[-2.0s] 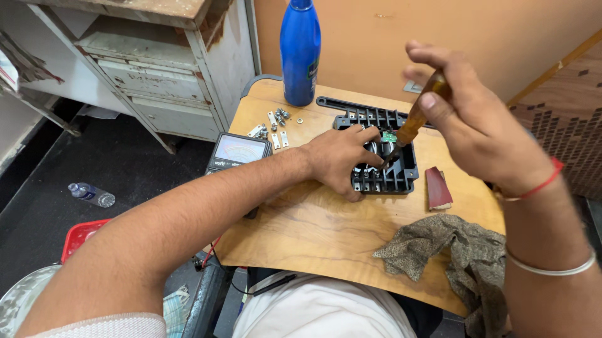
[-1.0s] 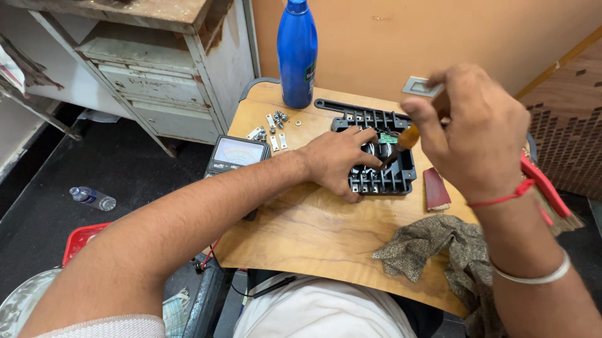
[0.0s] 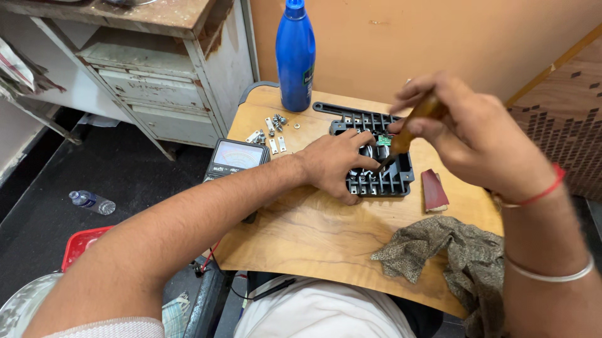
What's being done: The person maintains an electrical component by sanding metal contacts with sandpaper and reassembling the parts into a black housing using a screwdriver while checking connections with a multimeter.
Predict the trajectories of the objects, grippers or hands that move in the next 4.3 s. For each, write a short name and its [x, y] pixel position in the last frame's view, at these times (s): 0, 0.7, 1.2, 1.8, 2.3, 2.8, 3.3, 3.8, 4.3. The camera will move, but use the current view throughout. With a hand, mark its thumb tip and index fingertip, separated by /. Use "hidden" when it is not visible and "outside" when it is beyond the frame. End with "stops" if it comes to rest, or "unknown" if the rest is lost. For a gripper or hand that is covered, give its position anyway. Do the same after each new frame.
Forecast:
right hand: [411, 117]/[412, 87] [385, 113]/[419, 90] [392, 104]/[414, 78] [403, 104]/[442, 73] [400, 122]/[403, 92] [383, 124]/[405, 91] [402, 128]/[419, 123] [419, 95]/[403, 121] [436, 70]/[420, 118]

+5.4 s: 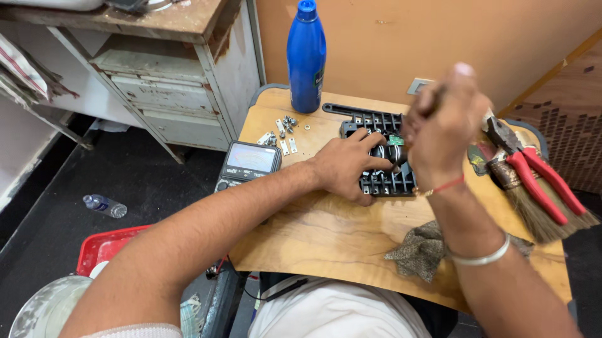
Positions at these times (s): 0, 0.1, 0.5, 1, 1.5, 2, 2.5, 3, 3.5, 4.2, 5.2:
amber-handled screwdriver: [420, 127] [423, 138] [406, 137] [419, 143] [428, 137] [425, 141] [421, 134] [432, 131] [432, 133] [408, 136] [462, 138]
left hand: [366, 203]/[388, 168] [367, 204]/[389, 170] [369, 207]/[391, 172] [366, 205]/[388, 173] [367, 203]/[388, 170] [368, 205]/[388, 170] [385, 207]/[391, 174] stops
right hand: [453, 73]/[426, 117] [475, 81]/[435, 118] [420, 76]/[412, 123] [442, 86]/[446, 136] [454, 94]/[446, 139] [463, 84]/[438, 134] [445, 81]/[443, 131] [464, 78]/[456, 123] [460, 82]/[456, 128] [410, 109]/[422, 143] [541, 75]/[492, 105]

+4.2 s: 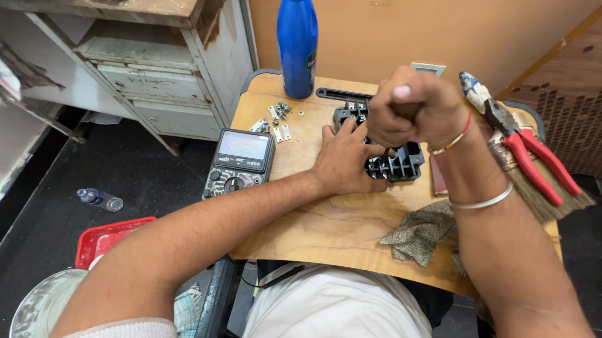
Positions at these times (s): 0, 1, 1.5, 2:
amber-handled screwdriver: [400, 117] [455, 117] [472, 165] hidden
left hand: [382, 190]/[386, 159] [383, 190]/[388, 160] [379, 187]/[373, 133] [381, 182]/[375, 128]
right hand: [400, 88]/[414, 125] [536, 45]/[486, 81] [441, 124]/[462, 104] [437, 126]/[453, 110]

